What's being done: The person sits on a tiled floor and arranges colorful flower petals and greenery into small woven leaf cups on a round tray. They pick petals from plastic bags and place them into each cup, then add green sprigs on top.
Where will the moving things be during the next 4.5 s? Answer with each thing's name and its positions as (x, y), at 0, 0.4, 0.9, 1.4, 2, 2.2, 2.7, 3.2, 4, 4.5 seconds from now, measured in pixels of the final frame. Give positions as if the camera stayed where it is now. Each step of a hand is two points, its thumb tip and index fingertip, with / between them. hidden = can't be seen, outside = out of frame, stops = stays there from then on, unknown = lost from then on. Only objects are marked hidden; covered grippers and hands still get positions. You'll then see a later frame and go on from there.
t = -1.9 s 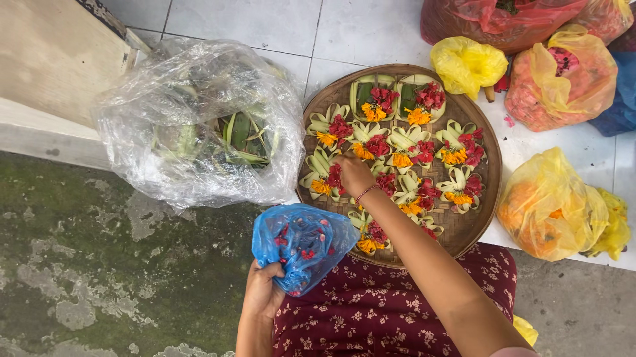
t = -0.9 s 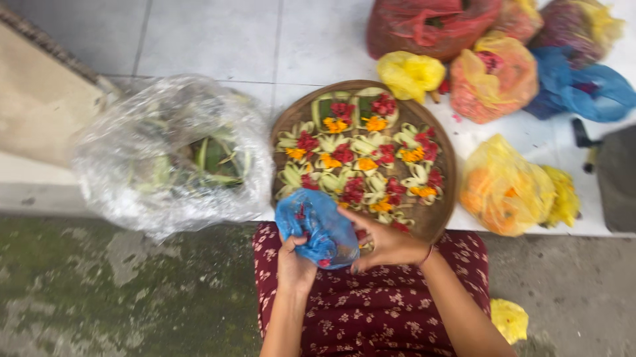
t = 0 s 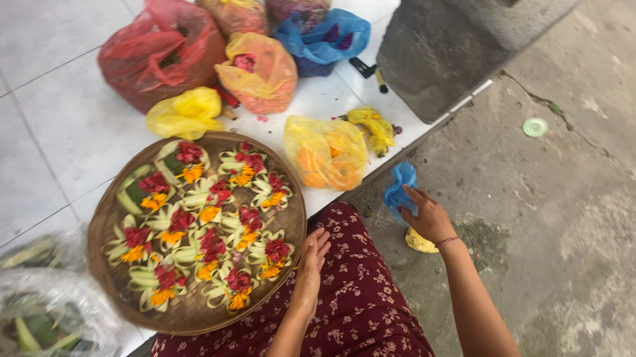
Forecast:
large blue plastic bag of purple petals: (323, 42) (323, 42) (323, 42) (323, 42) (328, 26) (336, 26) (337, 220) (334, 282) (336, 238) (330, 164)
left hand: (311, 237)/(321, 230) (319, 225)/(333, 223) (281, 194)/(301, 191) (264, 211)/(283, 206) (272, 209)/(289, 204) (271, 213)/(286, 206) (272, 232)/(235, 221) (258, 336)/(259, 298) (295, 277)/(308, 279) (281, 190)/(283, 195)
right hand: (404, 212)/(405, 186) (423, 165)/(418, 150) (292, 127)/(286, 117) (269, 81)/(269, 57) outside outside (396, 188)/(397, 197) (359, 261)/(351, 246) (346, 159)/(349, 166) (331, 131)/(326, 113)

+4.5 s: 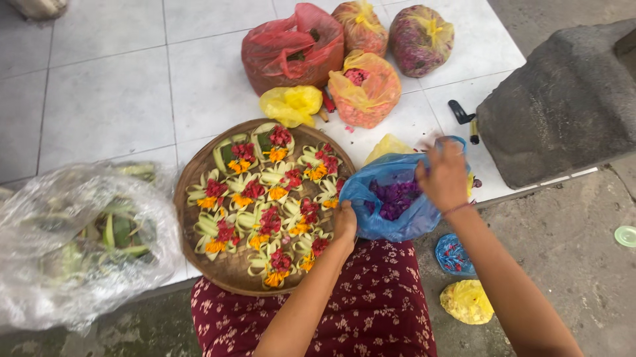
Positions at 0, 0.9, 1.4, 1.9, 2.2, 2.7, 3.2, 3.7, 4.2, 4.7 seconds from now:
bunch of purple petals: hidden hidden (411, 184) (322, 183) (321, 188) stops
bunch of purple petals: hidden hidden hidden hidden hidden hidden hidden (353, 172) (308, 166) (308, 159)
left hand: (347, 199)/(344, 205) (381, 218)/(375, 183) (365, 233)/(354, 204) (380, 261)/(375, 233) (344, 257)/(343, 238) (347, 209)/(345, 197) (373, 220)/(370, 193) (356, 212)/(350, 191) (339, 220)/(331, 200) (350, 210)/(345, 191)
right hand: (421, 165)/(425, 148) (406, 192)/(402, 181) (421, 187)/(417, 177) (325, 186)/(325, 176) (321, 194)/(326, 187) (395, 175)/(390, 177) (393, 196)/(394, 184) (359, 177)/(355, 166) (307, 168)/(307, 153) (358, 145)/(350, 147)

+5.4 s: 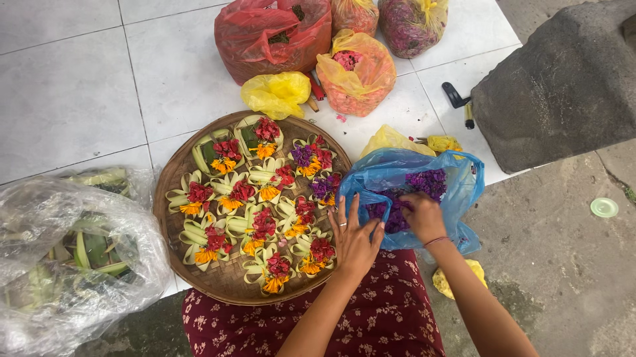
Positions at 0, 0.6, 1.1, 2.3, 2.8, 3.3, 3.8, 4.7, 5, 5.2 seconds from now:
bunch of purple petals: (399, 204) (360, 210) (286, 210) (279, 219) stops
bunch of purple petals: hidden hidden hidden hidden (401, 204) (395, 212) (313, 252) (301, 258) stops
left hand: (382, 225)/(377, 223) (312, 245)/(306, 234) (279, 231)/(269, 216) (325, 217)/(316, 205) (337, 232)/(332, 220) (288, 242)/(281, 231) (276, 263)/(273, 250) (323, 254)/(319, 243) (384, 249)/(378, 229) (374, 246)/(365, 229)
right hand: (403, 210)/(401, 197) (371, 213)/(370, 189) (282, 212)/(285, 201) (387, 219)/(389, 192) (399, 210)/(401, 198) (399, 214)/(397, 204) (320, 254)/(315, 244) (401, 208)/(397, 194) (384, 222)/(378, 205) (389, 214)/(390, 206)

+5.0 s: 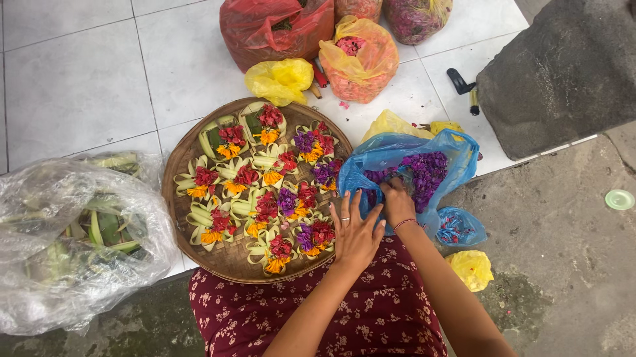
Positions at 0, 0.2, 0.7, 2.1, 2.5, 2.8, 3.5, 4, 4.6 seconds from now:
bunch of purple petals: hidden (391, 191) (369, 187) (237, 210) stops
left hand: (383, 224)/(378, 206) (374, 221)/(365, 206) (321, 232)/(314, 221) (295, 215)/(289, 204) (378, 225)/(370, 206) (370, 228)/(361, 212) (370, 227)/(362, 211) (377, 196)/(379, 178) (372, 223)/(371, 213)
right hand: (386, 202)/(380, 186) (390, 194)/(392, 186) (380, 191)/(378, 183) (393, 180)/(388, 175) (386, 195)/(387, 176) (391, 196)/(393, 182) (399, 204)/(392, 193) (401, 198)/(396, 189) (391, 208)/(392, 197)

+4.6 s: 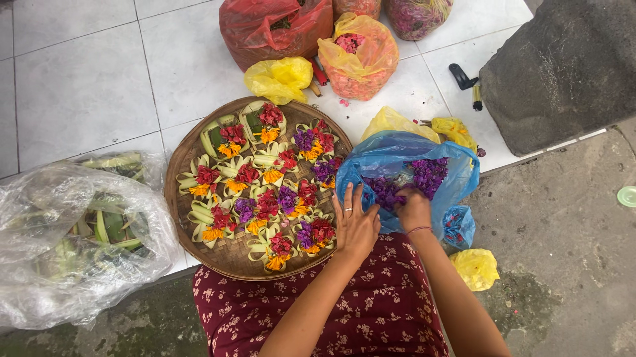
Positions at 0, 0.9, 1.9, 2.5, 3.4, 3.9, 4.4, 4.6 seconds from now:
bunch of purple petals: (396, 199) (395, 199) (257, 237) (258, 247) stops
bunch of purple petals: hidden hidden hidden (235, 208) (200, 219) stops
left hand: (378, 217)/(376, 207) (356, 229)/(355, 218) (248, 251)/(241, 239) (233, 244)/(226, 237) (201, 238)/(190, 226) (200, 235)/(194, 226) (370, 217)/(364, 198) (368, 220)/(360, 203)
right hand: (397, 202)/(398, 192) (412, 197)/(411, 188) (257, 241)/(255, 234) (240, 206)/(238, 203) (205, 214)/(198, 209) (257, 179)/(243, 175) (381, 199)/(377, 180) (375, 203)/(374, 185)

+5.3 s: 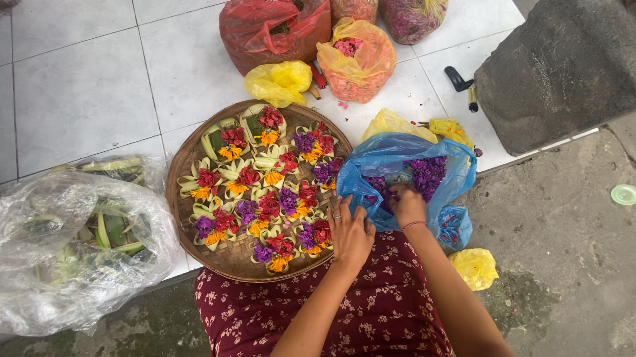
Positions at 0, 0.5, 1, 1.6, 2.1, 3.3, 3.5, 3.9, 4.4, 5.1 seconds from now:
bunch of purple petals: (393, 196) (387, 192) (249, 118) (249, 121) stops
bunch of purple petals: hidden hidden hidden hidden hidden hidden (390, 189) (390, 188) (268, 150) (266, 152)
left hand: (366, 222)/(362, 216) (356, 204)/(350, 199) (287, 193)/(286, 188) (287, 185)/(287, 180) (305, 187)/(304, 181) (365, 214)/(361, 200) (365, 215)/(361, 203) (348, 203)/(343, 199) (280, 202)/(277, 197) (285, 198)/(281, 190)
right hand: (392, 199)/(392, 186) (398, 186)/(392, 176) (254, 116)/(254, 106) (254, 116)/(252, 111) (254, 112)/(252, 109) (380, 192)/(378, 182) (389, 190)/(389, 181) (396, 189)/(394, 182) (268, 154)/(267, 147) (273, 149)/(270, 141)

